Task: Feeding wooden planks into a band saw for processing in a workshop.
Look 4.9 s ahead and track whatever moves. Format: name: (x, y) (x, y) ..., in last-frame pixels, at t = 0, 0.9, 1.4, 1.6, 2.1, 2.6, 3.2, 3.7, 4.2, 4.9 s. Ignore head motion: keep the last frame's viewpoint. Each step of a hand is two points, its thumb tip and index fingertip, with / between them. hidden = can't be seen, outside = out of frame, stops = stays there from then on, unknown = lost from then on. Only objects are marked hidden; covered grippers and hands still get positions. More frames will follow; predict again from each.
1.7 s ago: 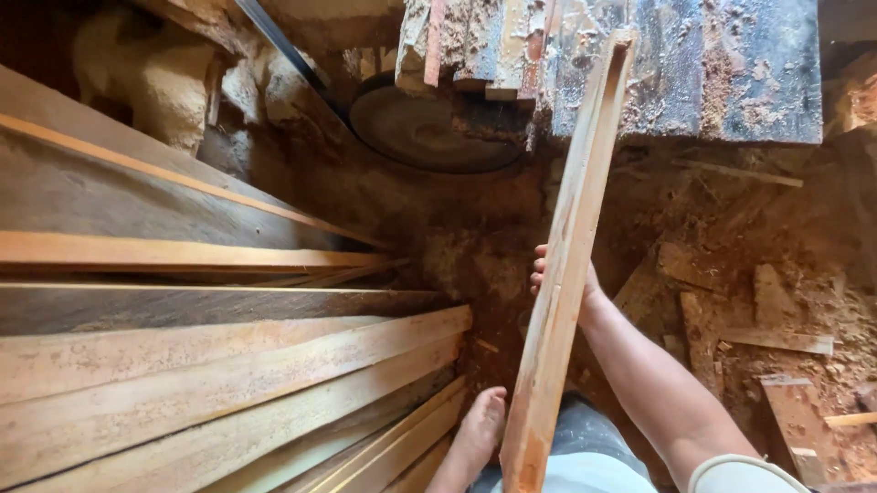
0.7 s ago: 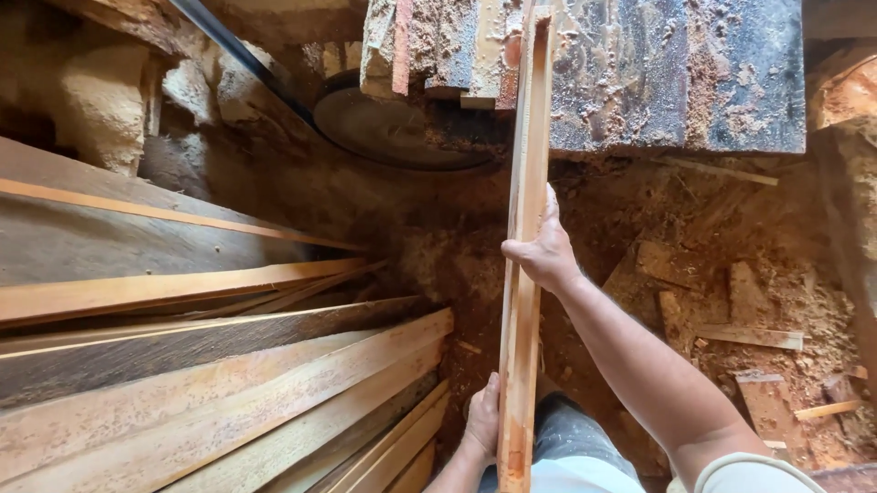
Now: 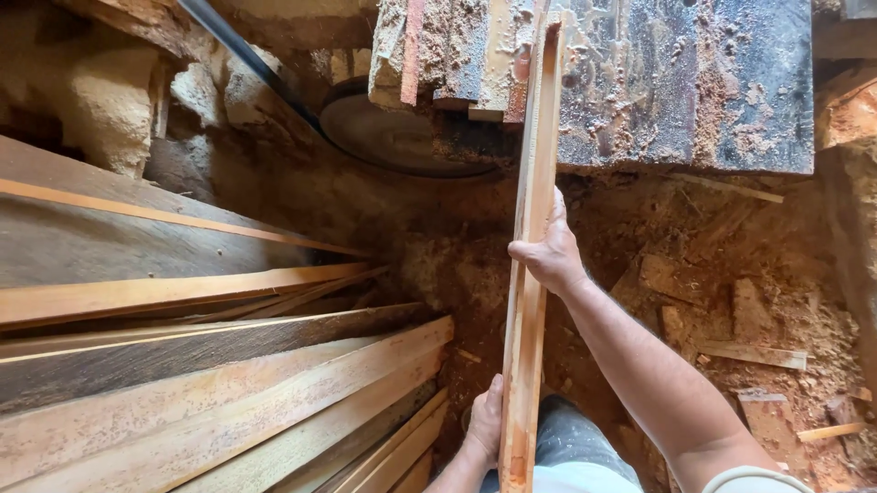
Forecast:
reddish grooved wooden plank: (532, 253) (534, 245) (534, 316) (517, 366) outside (447, 380) (540, 316) (526, 289) (527, 270) (529, 261)
left hand: (501, 374)/(518, 405) (502, 361)/(521, 390) (488, 424)/(508, 431) outside/(454, 477) outside outside/(336, 489) (464, 431)/(477, 437) (490, 415)/(512, 443) (493, 393)/(516, 422) (496, 381)/(514, 417)
right hand: (517, 245)/(552, 182) (517, 229)/(556, 169) (523, 307)/(549, 257) (545, 347)/(530, 344) outside/(369, 487) (462, 443)/(469, 410) (553, 269)/(567, 258) (507, 283)/(552, 220) (512, 254)/(552, 193) (516, 243)/(555, 184)

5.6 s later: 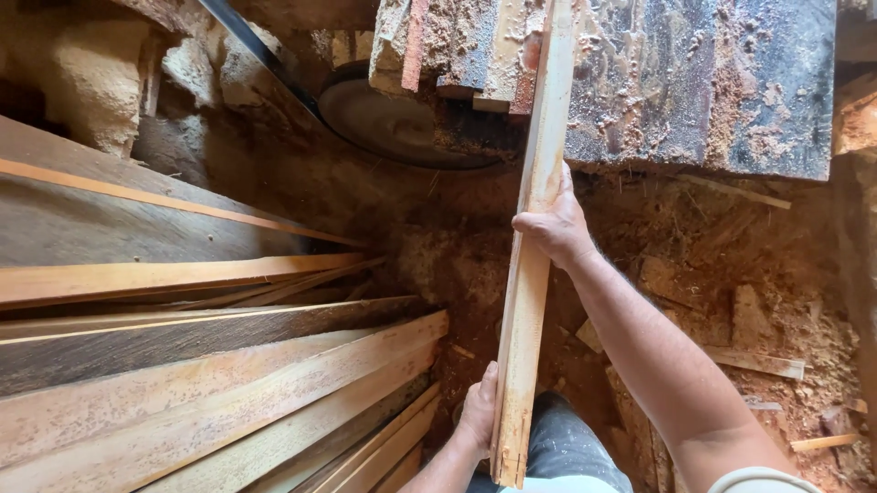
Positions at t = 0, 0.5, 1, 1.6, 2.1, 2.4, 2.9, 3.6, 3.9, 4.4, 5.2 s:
reddish grooved wooden plank: (534, 240) (537, 234) (533, 250) (531, 245) (536, 232) (537, 222) (535, 333) (554, 296) (540, 283) (533, 262) (537, 245)
left hand: (494, 363)/(515, 402) (497, 355)/(523, 382) (488, 378)/(516, 408) (486, 369)/(514, 404) (492, 354)/(519, 389) (494, 343)/(520, 376) (459, 450)/(473, 469) (503, 441)/(519, 448) (499, 416)/(515, 441) (493, 385)/(506, 416) (497, 370)/(510, 401)
right hand: (520, 217)/(556, 158) (524, 204)/(572, 152) (517, 230)/(565, 172) (516, 221)/(559, 163) (524, 207)/(570, 152) (525, 193)/(568, 139) (552, 311)/(575, 285) (540, 262)/(515, 267) (574, 238)/(555, 233) (520, 250)/(570, 183) (522, 234)/(570, 171)

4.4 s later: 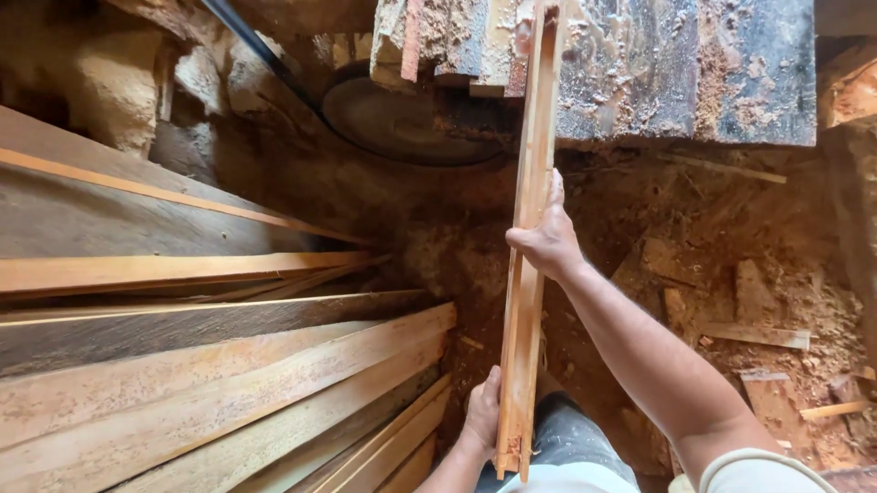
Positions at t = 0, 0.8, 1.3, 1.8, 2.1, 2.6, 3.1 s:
reddish grooved wooden plank: (530, 244) (536, 234) (537, 225) (539, 217) (519, 275) (591, 369) outside
left hand: (497, 366)/(512, 397) (500, 351)/(514, 382) (502, 340)/(518, 370) (505, 336)/(526, 363) (484, 405)/(494, 425) unknown
right hand: (516, 231)/(561, 167) (517, 216)/(561, 155) (518, 204)/(562, 142) (523, 200)/(568, 136) (522, 279)/(548, 232) outside outside

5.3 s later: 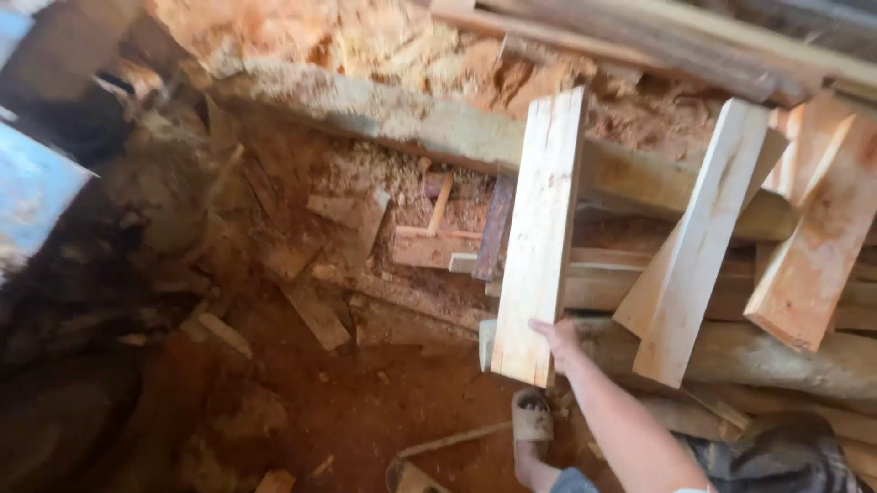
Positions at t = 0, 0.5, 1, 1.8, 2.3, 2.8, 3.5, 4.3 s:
pale wooden plank with cracked end: (539, 236) (580, 424) outside outside outside outside outside outside
right hand: (528, 323)/(541, 323) (582, 481)/(584, 473) outside outside outside outside outside outside

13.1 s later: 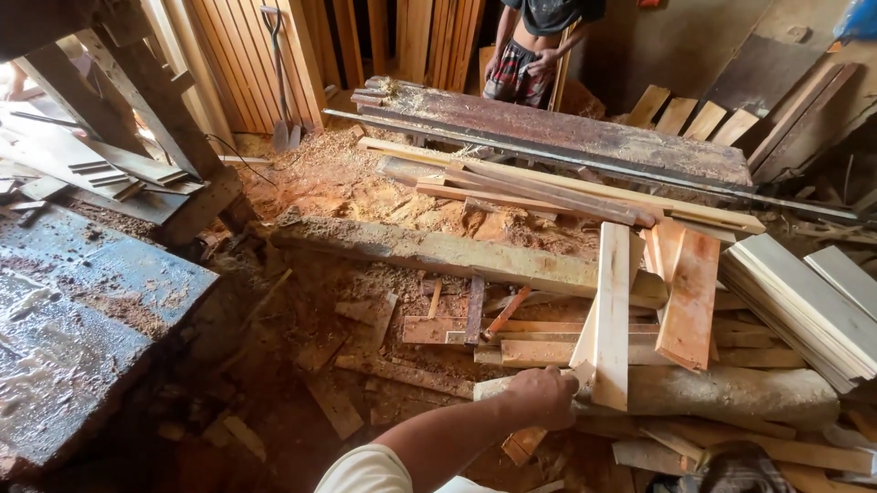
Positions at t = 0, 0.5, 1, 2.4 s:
pale wooden plank with cracked end: (548, 408) (539, 406) (527, 401) (566, 412)
left hand: (563, 407)/(567, 396) (561, 395)/(549, 390) (532, 397)/(536, 386) (572, 453)/(581, 436)

